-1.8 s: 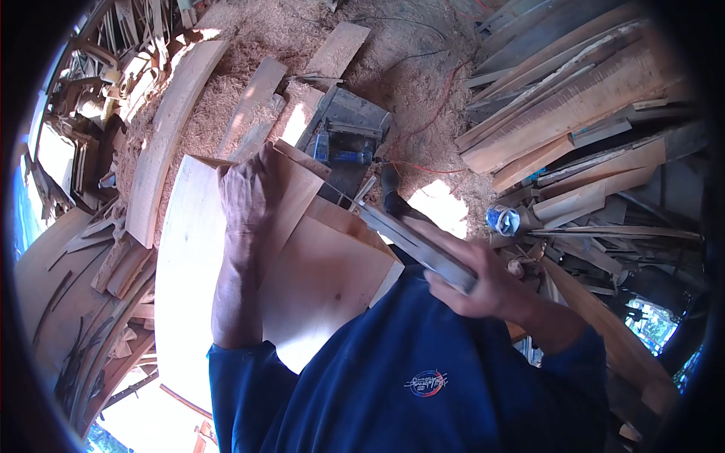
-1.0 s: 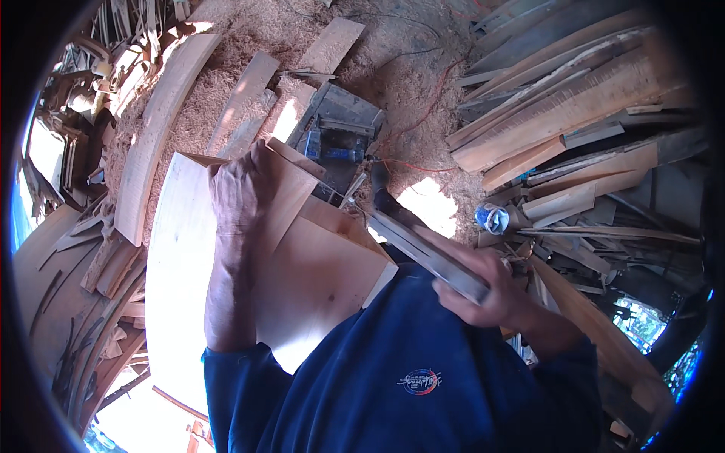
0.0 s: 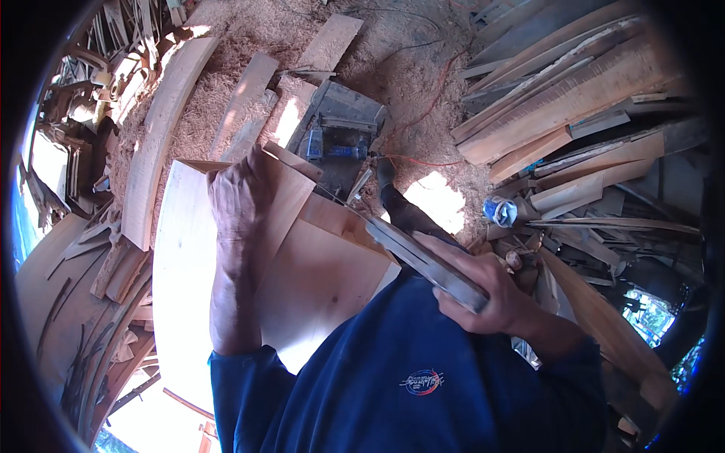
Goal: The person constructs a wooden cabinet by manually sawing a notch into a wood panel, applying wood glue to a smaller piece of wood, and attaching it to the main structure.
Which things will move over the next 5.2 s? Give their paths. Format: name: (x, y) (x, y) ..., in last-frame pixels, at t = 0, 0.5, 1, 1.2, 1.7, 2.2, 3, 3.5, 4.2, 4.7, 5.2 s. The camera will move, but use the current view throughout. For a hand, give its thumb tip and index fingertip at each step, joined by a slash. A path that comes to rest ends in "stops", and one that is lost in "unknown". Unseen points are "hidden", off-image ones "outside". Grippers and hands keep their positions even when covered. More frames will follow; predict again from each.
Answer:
hand saw with grey handle: (391, 237) (388, 232) (414, 120) (395, 151) (268, 374) (323, 431) (241, 393) (291, 434) stops
short light wooden plank: (272, 221) (273, 218) (283, 214) (255, 242) (227, 284) (227, 284) (209, 278) (303, 420) (455, 435) (547, 426) (588, 354)
left hand: (255, 157)/(255, 151) (256, 158)/(256, 148) (261, 155)/(261, 170) (268, 147)/(262, 142) (275, 341)/(245, 293) (296, 397)/(280, 384) (222, 371)/(218, 379) (384, 419)/(332, 420) (456, 422)/(448, 439) (559, 390)/(517, 409) (597, 337)/(569, 346)
right hand: (441, 294)/(421, 230) (439, 293)/(425, 228) (439, 172)/(442, 113) (429, 202)/(433, 139) (346, 295)/(304, 295) (366, 349)/(329, 381) (253, 242)/(200, 240) (333, 387)/(295, 375) (475, 371)/(443, 403) (472, 363)/(466, 336) (483, 355)/(497, 326)

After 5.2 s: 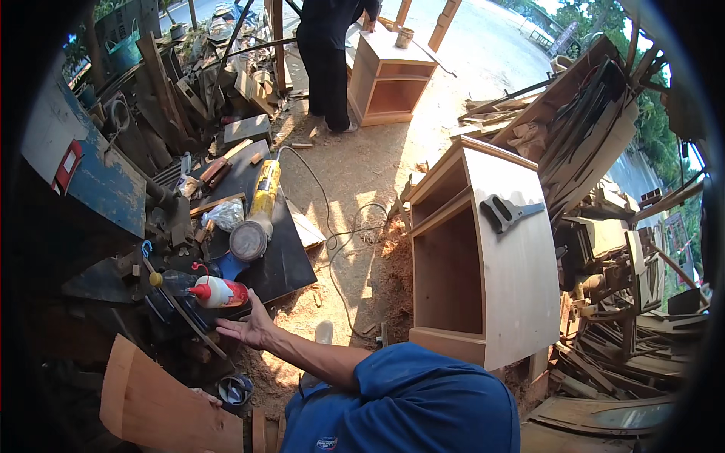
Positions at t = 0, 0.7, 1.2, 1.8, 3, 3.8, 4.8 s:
short light wooden plank: (168, 408) (164, 410) (171, 408) (368, 370) (374, 379) (365, 378) (373, 376)
red and white glue bottle: (221, 293) (218, 298) (306, 332) (577, 296) (560, 297) (547, 300) (553, 307)
left hand: outside/(191, 389) outside/(188, 396) outside/(199, 389) (330, 379)/(367, 389) (337, 388)/(371, 395) (324, 392)/(360, 395) (333, 392)/(366, 395)
right hand: (249, 286)/(235, 317) (233, 280)/(220, 286) (303, 298)/(282, 318) (579, 321)/(565, 250) (513, 308)/(534, 254) (509, 315)/(531, 259) (509, 319)/(516, 293)

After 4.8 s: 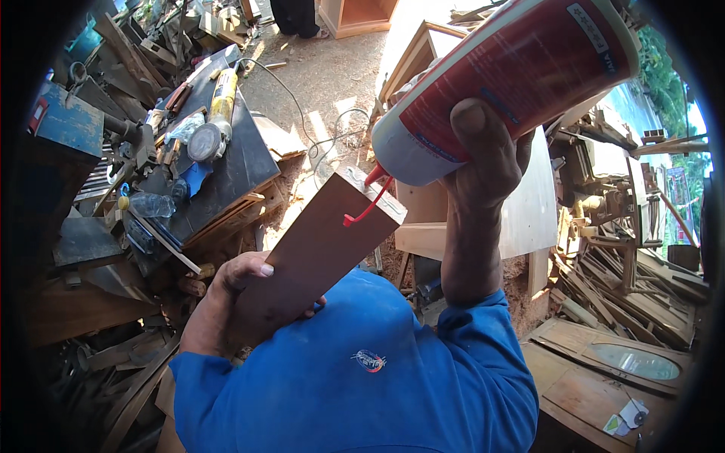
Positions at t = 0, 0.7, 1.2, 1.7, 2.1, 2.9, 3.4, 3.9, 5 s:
short light wooden plank: (317, 255) (282, 218) (368, 144) (414, 151) (415, 151) (403, 130) (388, 100) (377, 84) (349, 101)
red and white glue bottle: (498, 91) (519, 120) (559, 95) (577, 67) (573, 63) (532, 67) (509, 91) (508, 134) (536, 171)
left hand: (268, 273)/(319, 285) (225, 226)/(292, 234) (335, 117)/(387, 128) (383, 130)/(428, 148) (384, 126)/(429, 144) (369, 98)/(422, 111) (340, 61)/(413, 72) (320, 30)/(392, 36) (298, 45)/(367, 46)
right hand: (446, 131)/(454, 100) (565, 132)/(513, 76) (572, 86)/(585, 73) (581, 49)/(595, 53) (573, 41)/(599, 53) (522, 51)/(556, 51) (496, 86)/(526, 68) (494, 141)/(522, 106) (561, 181)/(543, 147)

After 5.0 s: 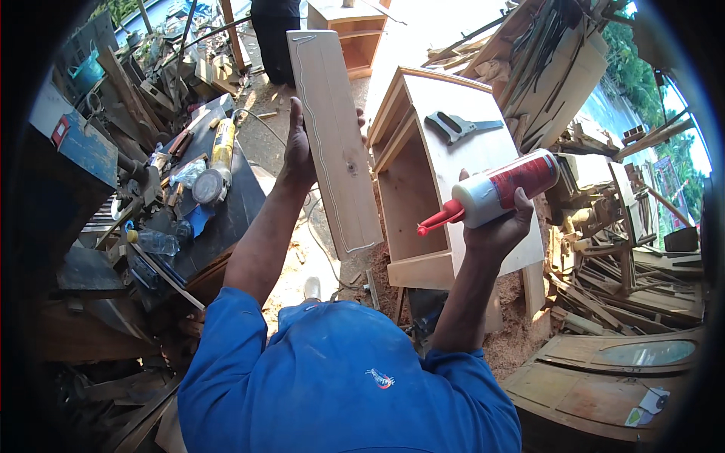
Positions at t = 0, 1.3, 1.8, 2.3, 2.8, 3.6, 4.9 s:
short light wooden plank: (335, 147) (341, 164) (371, 167) (377, 170) (377, 170) (379, 173) (367, 163)
red and white glue bottle: (502, 188) (529, 114) (527, 88) (514, 87) (506, 84) (508, 75) (483, 118)
left hand: (290, 100)/(347, 97) (309, 154)/(352, 152) (345, 165)/(386, 161) (359, 167)/(386, 168) (351, 165)/(371, 167) (355, 165)/(391, 168) (344, 158)/(378, 154)
right hand: (525, 192)/(507, 165) (514, 107)/(527, 92) (505, 65)/(554, 89) (504, 63)/(524, 78) (501, 58)/(516, 75) (490, 56)/(522, 70) (467, 107)/(496, 108)

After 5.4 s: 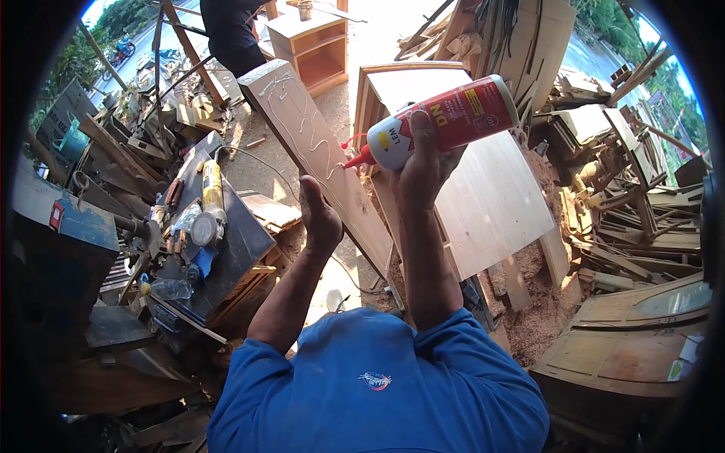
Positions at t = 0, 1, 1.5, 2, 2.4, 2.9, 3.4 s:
short light wooden plank: (319, 168) (288, 173) (275, 181) (283, 187) (292, 191) (302, 195) (307, 199)
red and white glue bottle: (439, 122) (442, 158) (443, 186) (448, 184) (422, 138) (394, 80) (387, 30)
left hand: (296, 180)/(320, 158) (242, 177)/(275, 140) (219, 181)/(244, 144) (221, 184)/(247, 148) (245, 191)/(282, 157) (272, 214)/(309, 179) (292, 233)/(317, 191)
right hand: (415, 116)/(447, 106) (419, 161)/(446, 147) (420, 185)/(448, 169) (423, 182)/(450, 167) (391, 142)/(418, 124) (363, 78)/(394, 62) (375, 9)/(387, 2)

